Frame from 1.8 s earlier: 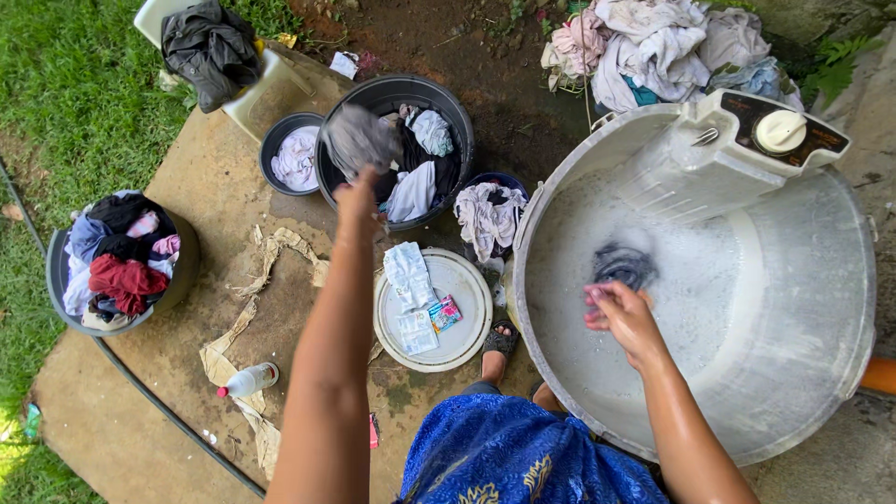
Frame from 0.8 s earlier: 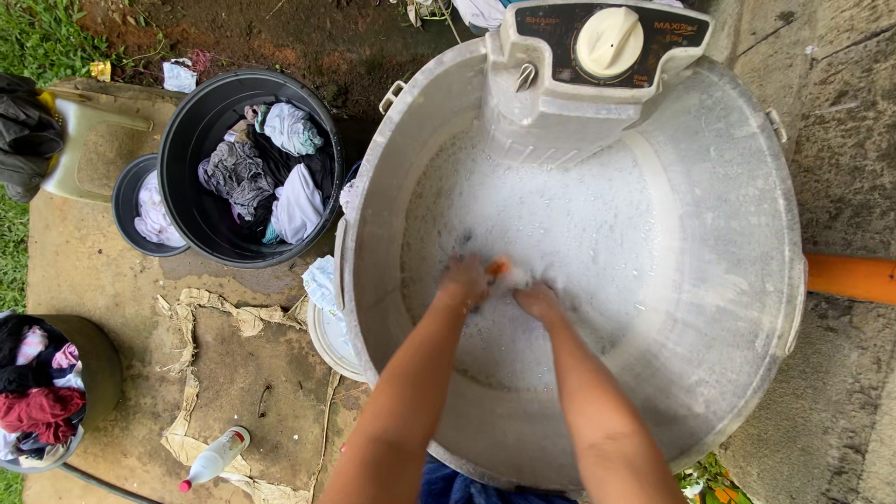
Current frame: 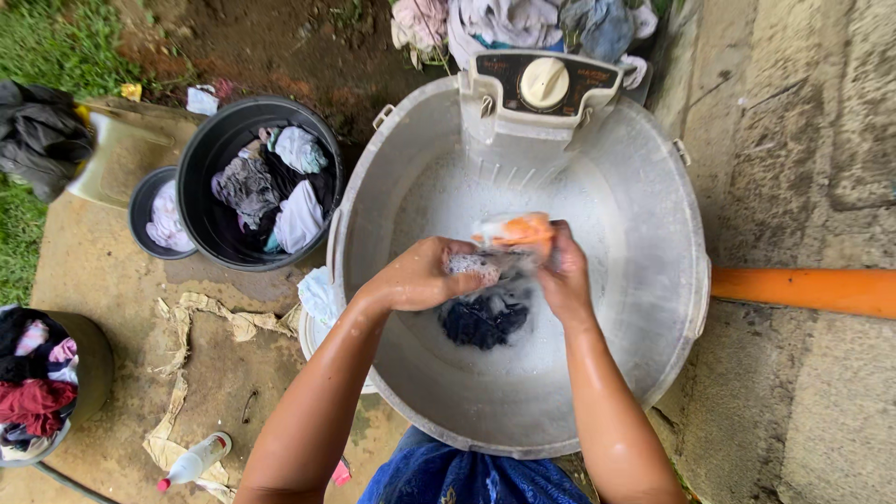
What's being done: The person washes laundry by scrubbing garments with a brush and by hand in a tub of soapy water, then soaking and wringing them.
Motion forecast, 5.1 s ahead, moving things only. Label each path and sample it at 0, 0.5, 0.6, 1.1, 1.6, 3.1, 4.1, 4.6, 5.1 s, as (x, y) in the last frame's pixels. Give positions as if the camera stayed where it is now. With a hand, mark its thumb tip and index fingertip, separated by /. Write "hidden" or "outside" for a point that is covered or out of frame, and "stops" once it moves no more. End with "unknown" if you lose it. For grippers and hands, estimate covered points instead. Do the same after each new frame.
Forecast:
orange scrub brush: (521, 231) (555, 247) (502, 260) (528, 251) (725, 258) (674, 238) (605, 202) (545, 280) (612, 271)
blue-grey garment: (483, 266) (453, 294) (460, 256) (477, 299) (523, 294) (458, 256) (511, 298) (488, 306) (510, 272)
left hand: (485, 284)/(479, 275) (478, 301)/(483, 262) (468, 298)/(474, 260) (444, 314)/(431, 274) (454, 304)/(463, 288) (302, 129)/(357, 140) (496, 270)/(523, 274) (486, 260)/(523, 275) (445, 250)/(461, 258)
right hand: (529, 261)/(535, 233) (524, 257)/(528, 255) (484, 272)/(488, 262) (513, 269)/(526, 251) (652, 248)/(717, 245) (639, 250)/(663, 234) (562, 233)/(584, 206) (520, 305)/(528, 299) (607, 270)/(602, 260)

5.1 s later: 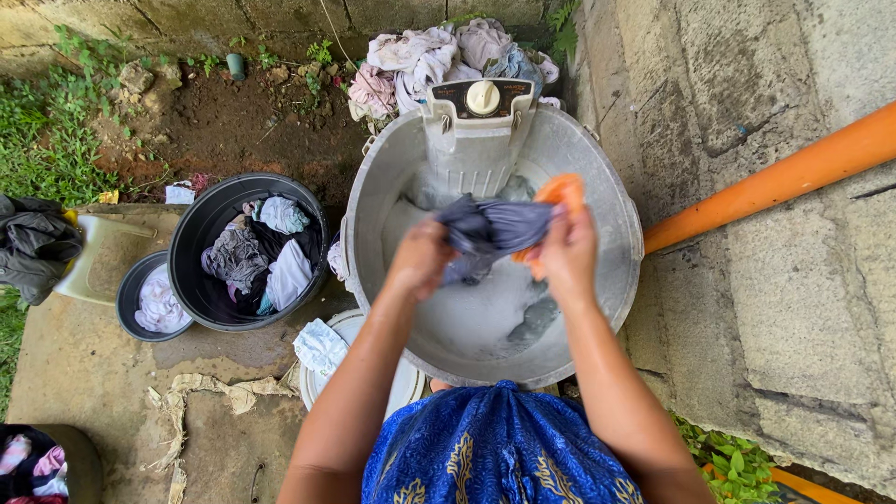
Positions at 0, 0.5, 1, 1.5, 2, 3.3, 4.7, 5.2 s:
orange scrub brush: (559, 204) (738, 94) (850, 1) (639, 22) (681, 55) (510, 220) (671, 93) (527, 70)
blue-grey garment: (487, 234) (494, 170) (494, 143) (583, 179) (526, 243) (459, 262) (471, 192) (444, 224)
left hand: (433, 231)/(446, 238) (293, 146)/(312, 132) (165, 130)/(183, 115) (501, 261)/(487, 243) (485, 251)/(481, 256) (391, 212)/(474, 226) (286, 200)/(302, 193) (387, 287)/(405, 271)
right hand: (555, 207)/(551, 204) (738, 95)/(723, 94) (869, 0)/(834, 19) (668, 34)/(664, 12) (663, 86)/(667, 100) (515, 261)/(507, 221) (642, 135)/(653, 112) (518, 122)/(520, 75)

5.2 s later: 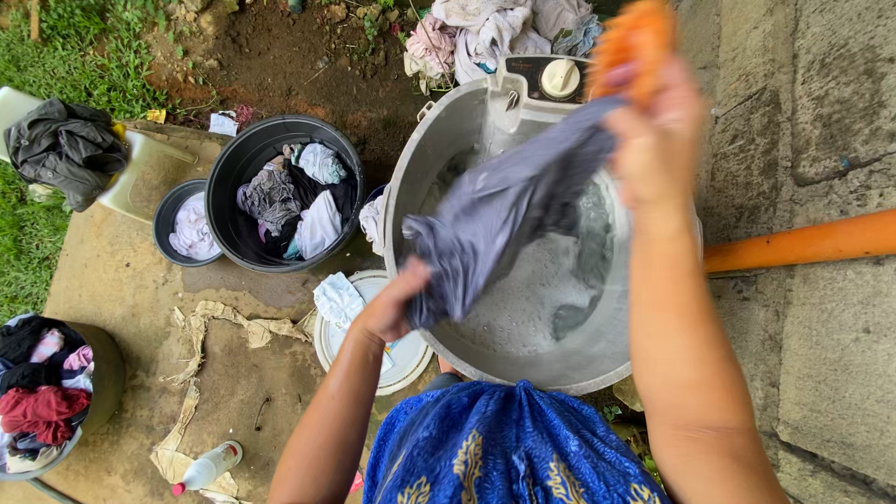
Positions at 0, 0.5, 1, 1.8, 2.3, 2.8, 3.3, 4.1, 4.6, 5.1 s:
orange scrub brush: (633, 53) (581, 283) (397, 279) (439, 291) (486, 311) (605, 81) (618, 70) stops
blue-grey garment: (501, 210) (410, 248) (421, 241) (420, 245) (412, 247) (436, 242) (468, 245) (532, 258) (513, 259) (508, 253)
left hand: (428, 265)/(447, 249) (371, 238)/(380, 229) (363, 265)/(385, 259) (373, 257)/(392, 252) (383, 249)/(392, 247) (398, 250)/(408, 257) (466, 265)/(466, 270) (525, 257)/(541, 246) (517, 248)/(520, 257) (450, 201)/(485, 225)
right hand: (609, 113)/(626, 59) (523, 309)/(526, 313) (401, 290)/(404, 273) (445, 303)/(444, 302) (490, 333)/(492, 334) (609, 111)/(618, 92) (647, 146)/(644, 143) (536, 290)/(527, 269) (512, 224)/(517, 234) (578, 244)/(569, 248)

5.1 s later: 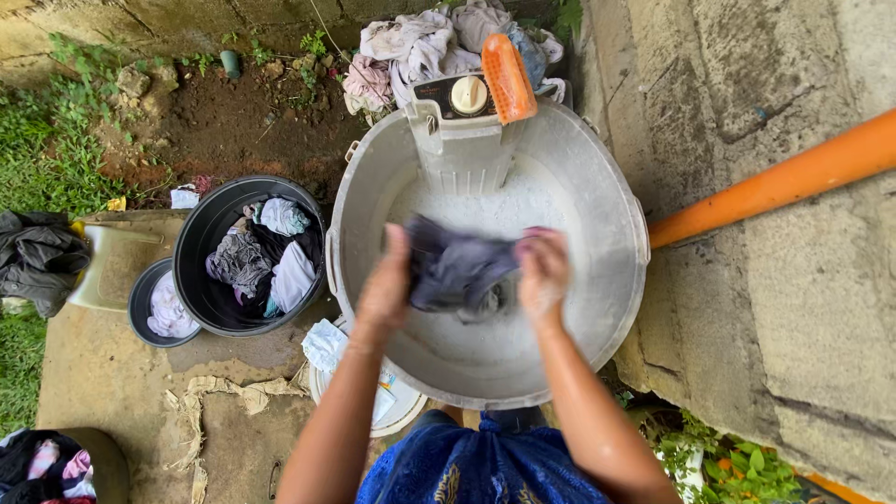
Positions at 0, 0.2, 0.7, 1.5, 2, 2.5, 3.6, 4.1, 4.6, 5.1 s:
blue-grey garment: (459, 270) (438, 254) (457, 258) (480, 279) (438, 261) (464, 287) (483, 251) (436, 279) (463, 283) (475, 252)
left hand: (390, 235)/(435, 247) (278, 213)/(351, 225) (394, 251)/(446, 254) (475, 259)/(482, 278) (411, 284)/(415, 233) (458, 269)/(472, 272) (342, 255)/(357, 236) (316, 252)/(429, 256) (461, 266)/(468, 277) (351, 224)/(400, 231)
right hand: (524, 247)/(517, 252) (572, 248)/(571, 250) (502, 250)/(509, 219) (504, 232)/(501, 233) (473, 265)/(491, 245) (458, 249)/(462, 254) (679, 127)/(687, 151) (466, 305)/(476, 282) (451, 262)/(462, 254) (600, 211)/(600, 211)

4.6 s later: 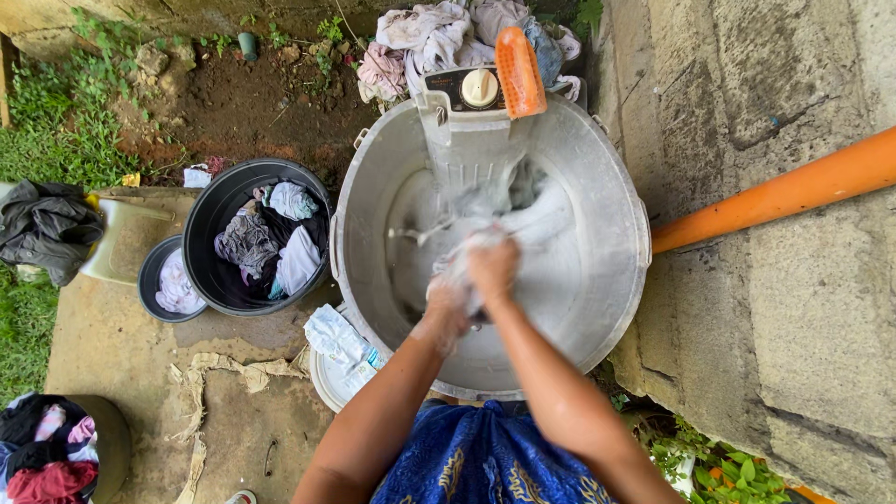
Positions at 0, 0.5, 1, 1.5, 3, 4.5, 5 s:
blue-grey garment: (466, 273) (480, 241) (454, 222) (426, 265) (475, 278) (408, 242) (489, 283)
left hand: (465, 256)/(472, 269) (359, 208)/(407, 218) (363, 225)/(406, 238) (341, 223)/(394, 225) (460, 265)/(469, 271) (236, 226)/(356, 186) (468, 257)/(484, 267)
right hand: (455, 252)/(466, 245) (605, 206)/(605, 206) (527, 181)/(538, 172) (472, 268)/(478, 246) (477, 240)/(480, 245) (493, 281)/(506, 259) (491, 236)/(495, 246)

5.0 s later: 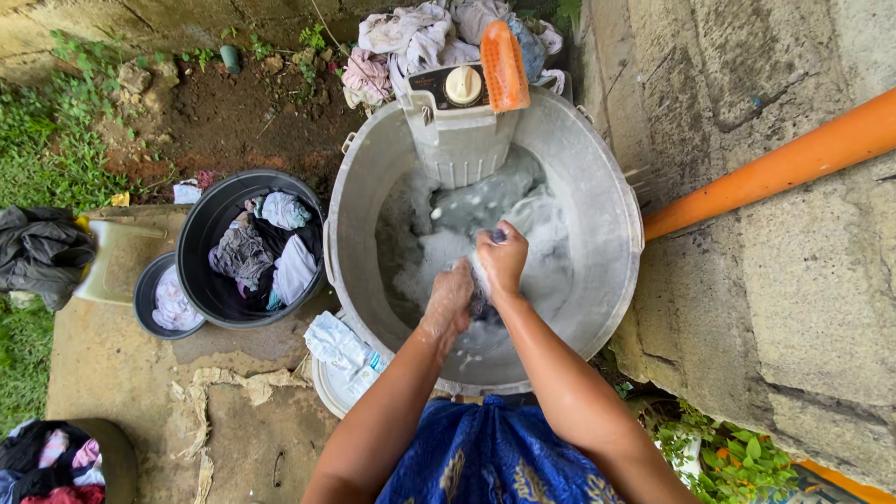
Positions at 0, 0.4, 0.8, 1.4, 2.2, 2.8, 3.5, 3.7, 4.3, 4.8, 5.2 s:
blue-grey garment: (483, 277) (438, 263) (387, 244) (473, 258) (468, 239) (379, 269) (454, 277) (469, 248) (464, 290) (456, 241) (471, 253)
left hand: (460, 252)/(477, 261) (438, 252)/(443, 240) (330, 210)/(360, 199) (456, 236)/(468, 253) (204, 241)/(334, 198) (229, 257)/(344, 215) (442, 240)/(463, 250) (371, 216)/(428, 226) (505, 326)/(486, 333) (411, 236)/(423, 236) (470, 255)/(483, 248)
right hand: (480, 229)/(486, 239) (458, 260)/(464, 240) (448, 246)/(448, 241) (448, 247)/(453, 258) (724, 86)/(695, 125) (452, 284)/(457, 262) (448, 269)/(449, 274) (553, 178)/(555, 200) (511, 358)/(516, 353) (486, 276)/(491, 267) (477, 231)/(477, 237)

